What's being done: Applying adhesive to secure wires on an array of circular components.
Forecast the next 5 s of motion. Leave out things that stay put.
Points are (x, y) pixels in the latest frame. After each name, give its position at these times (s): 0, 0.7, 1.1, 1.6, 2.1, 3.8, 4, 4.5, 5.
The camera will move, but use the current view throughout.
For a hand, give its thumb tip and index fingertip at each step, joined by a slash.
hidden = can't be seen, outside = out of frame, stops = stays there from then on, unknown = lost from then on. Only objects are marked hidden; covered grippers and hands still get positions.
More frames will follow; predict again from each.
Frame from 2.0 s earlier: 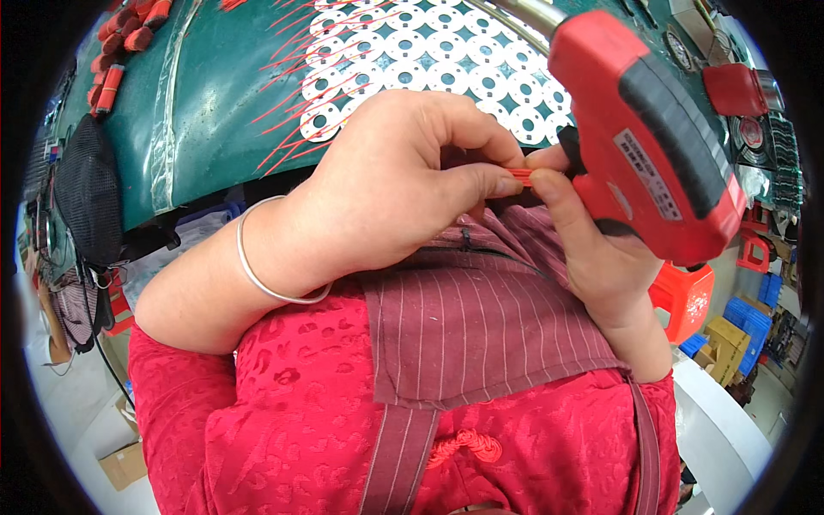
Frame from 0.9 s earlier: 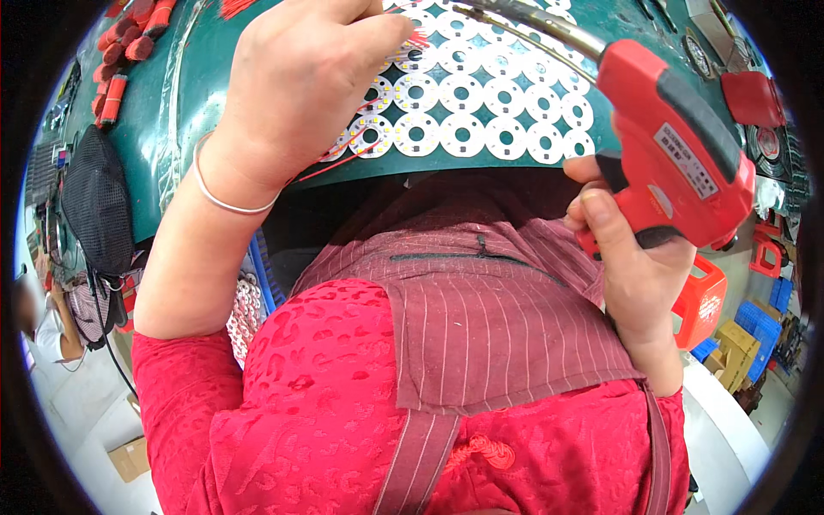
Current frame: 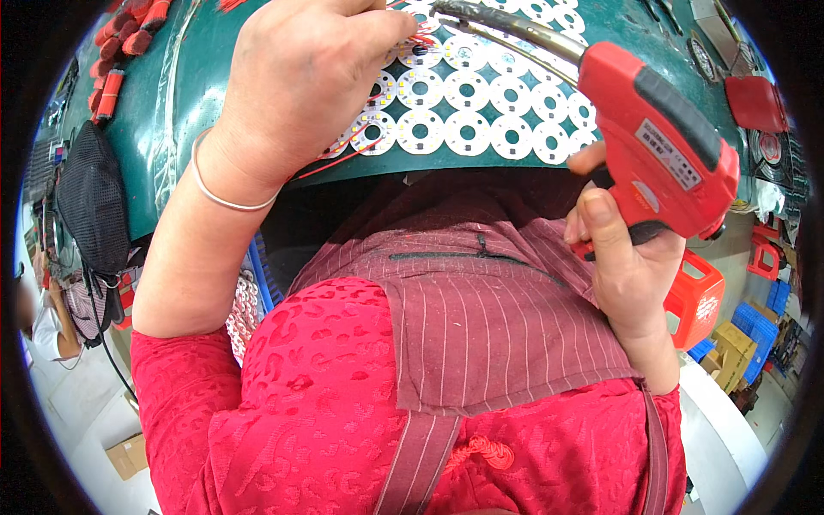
red soldering gun: (642, 133) (656, 128) (663, 147) (650, 157) (634, 152) (627, 168) (618, 167) (616, 165) (637, 158)
small bunch of red wires: (416, 40) (411, 38) (411, 33) (411, 65) (407, 65) hidden (409, 65) stops
left hand: (413, 38)/(409, 33) (411, 36)/(407, 31) (397, 17)/(410, 13) (390, 56)/(395, 55) (398, 57)/(399, 57) unknown
right hand: (589, 191)/(596, 158) (605, 179)/(600, 150) (610, 199)/(611, 160) (592, 218)/(595, 185) (587, 212)/(586, 178) (559, 222)/(585, 167) (556, 227)/(579, 178) (559, 227)/(581, 182) (576, 213)/(608, 151)

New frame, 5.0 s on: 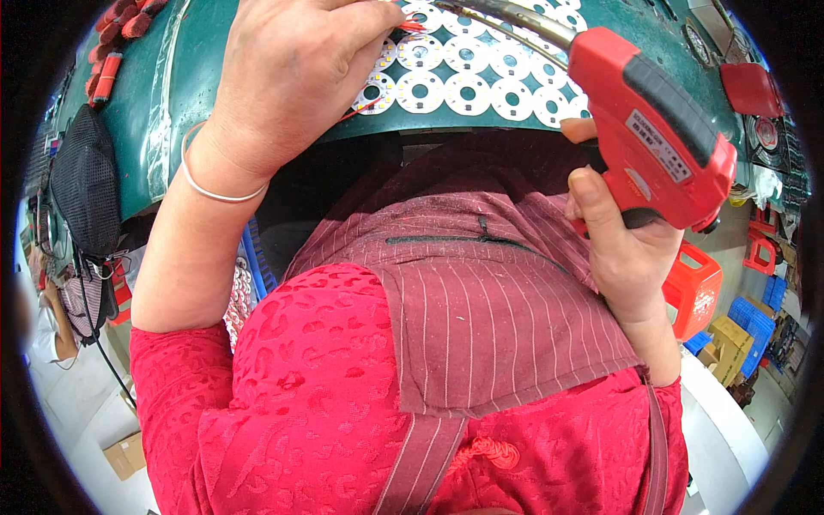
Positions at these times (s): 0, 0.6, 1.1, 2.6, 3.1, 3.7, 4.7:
red soldering gun: (637, 118) (642, 122) (651, 128) (658, 144) (660, 162) (643, 158) (659, 171)
small bunch of red wires: (407, 26) (407, 21) (422, 28) (414, 38) (414, 60) stops
left hand: (398, 19)/(400, 19) (398, 10)/(408, 4) (407, 20)/(408, 18) (406, 22)/(417, 17) (395, 45)/(403, 46) (399, 53)/(408, 49) (395, 47)/(405, 44)
right hand: (579, 174)/(608, 112) (586, 178)/(617, 106) (605, 184)/(607, 147) (608, 196)/(606, 153) (598, 222)/(624, 149) (582, 214)/(598, 169) (596, 226)/(622, 159)

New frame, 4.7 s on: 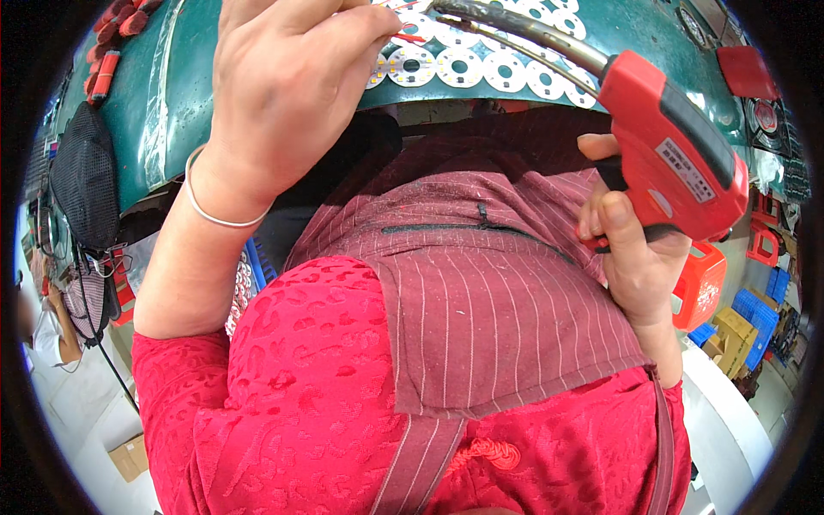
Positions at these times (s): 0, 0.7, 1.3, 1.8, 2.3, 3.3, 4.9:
red soldering gun: (659, 139) (651, 142) (653, 144) (668, 148) (667, 165) (644, 166) (658, 186)
small bunch of red wires: (406, 37) (413, 49) (417, 50) (410, 45) (406, 72) (399, 80) (408, 95)
left hand: (388, 23)/(398, 18) (399, 45)/(410, 33) (404, 44)/(412, 37) (397, 38)/(403, 36) (376, 71)/(410, 57) (371, 77)/(397, 69) (392, 84)/(402, 85)
right hand: (599, 197)/(621, 129) (597, 199)/(610, 146) (596, 198)/(609, 148) (609, 202)/(617, 148) (618, 217)/(612, 157) (596, 217)/(594, 215) (603, 244)/(602, 227)

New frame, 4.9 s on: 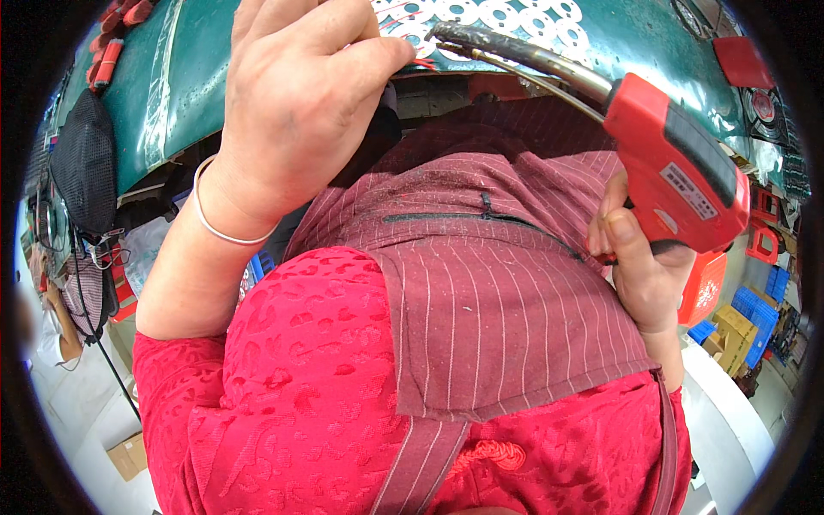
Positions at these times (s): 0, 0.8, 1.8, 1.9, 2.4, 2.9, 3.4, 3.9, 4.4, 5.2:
red soldering gun: (664, 157) (654, 154) (707, 125) (714, 105) (690, 5) outside outside outside outside outside
small bunch of red wires: (418, 62) (418, 64) outside outside outside hidden hidden hidden hidden outside
left hand: (401, 52)/(413, 50) (391, 52)/(395, 60) outside outside outside outside outside outside outside outside
right hand: (614, 215)/(611, 200) (606, 208)/(605, 194) (673, 158)/(656, 115) (682, 137)/(668, 93) (693, 27)/outside (690, 12)/outside (681, 8)/outside (679, 10)/outside (676, 6)/outside (675, 15)/outside

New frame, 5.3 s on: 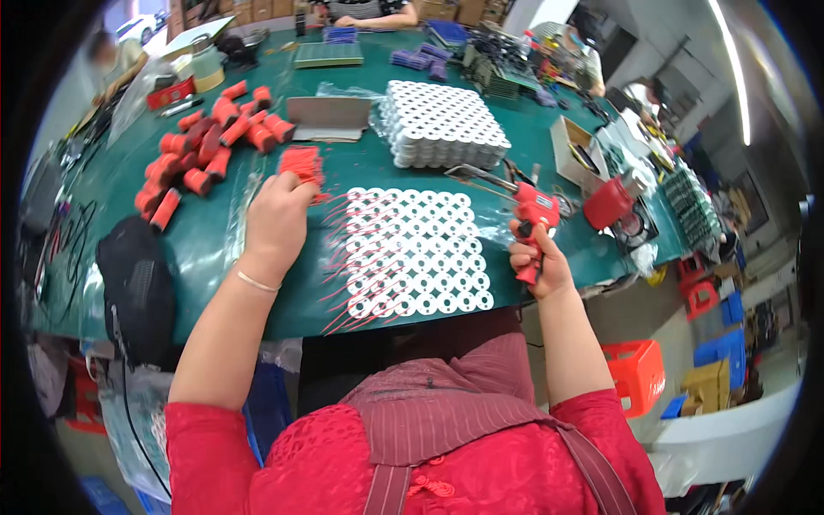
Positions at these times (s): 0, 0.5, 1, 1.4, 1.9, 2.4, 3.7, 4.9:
red soldering gun: (536, 207) (530, 207) (538, 208) (517, 182) (500, 192) (502, 194) (500, 212) (507, 220)
small bunch of red wires: (319, 197) (332, 188) (450, 214) (454, 236) (457, 243) (459, 247) (457, 253) (458, 257)
left hand: (299, 198)/(308, 191) (316, 194)/(325, 185) (446, 220)/(451, 223) (449, 240)/(454, 247) (450, 245)/(452, 250) (454, 249)/(456, 255) (457, 256)/(453, 258) (450, 263)/(454, 259)
right hand: (542, 224)/(519, 213) (537, 226)/(514, 212) (528, 232)/(521, 224) (485, 206)/(488, 202) (472, 211)/(472, 207) (478, 216)/(474, 205) (460, 258)/(470, 236) (464, 258)/(477, 214)

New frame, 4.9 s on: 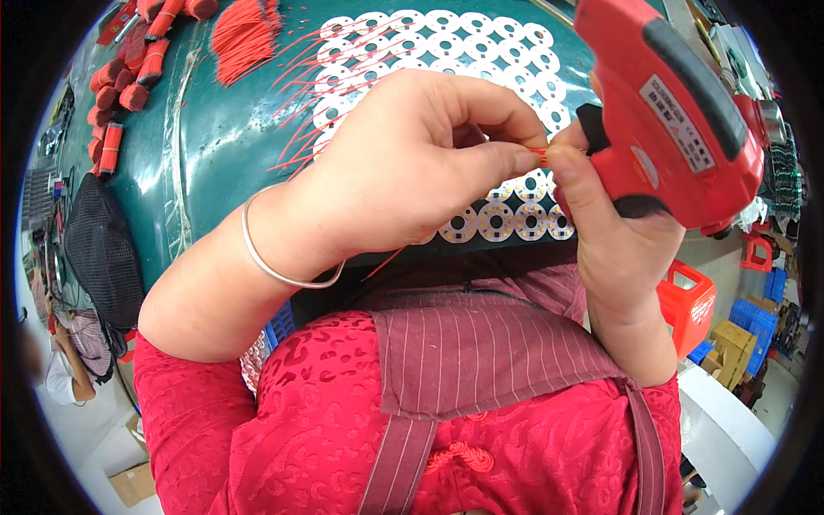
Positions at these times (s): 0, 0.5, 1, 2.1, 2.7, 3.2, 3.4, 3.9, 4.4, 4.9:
red soldering gun: (657, 116) (654, 120) (647, 113) (638, 87) (624, 64) (615, 60) (628, 66) (651, 83) (647, 93) (637, 89)
small bunch of red wires: (541, 156) (537, 158) (531, 151) (436, 26) (434, 27) (429, 27) (425, 25) (438, 30) (452, 36) (449, 37)
left hand: (523, 164)/(530, 153) (525, 173)/(526, 155) (508, 163)/(517, 148) (410, 28)/(424, 25) (409, 27)/(423, 24) (401, 25)/(418, 23) (401, 23)/(418, 22) (413, 13)/(423, 12) (430, 35)/(440, 32) (433, 35)/(438, 32)
right hand: (551, 159)/(593, 78) (550, 159)/(589, 94) (552, 162)/(585, 94) (606, 123)/(597, 109) (586, 110)/(581, 88) (570, 113)/(574, 88) (583, 111)/(580, 82) (608, 119)/(604, 97) (605, 133)/(602, 111) (595, 130)/(600, 115)

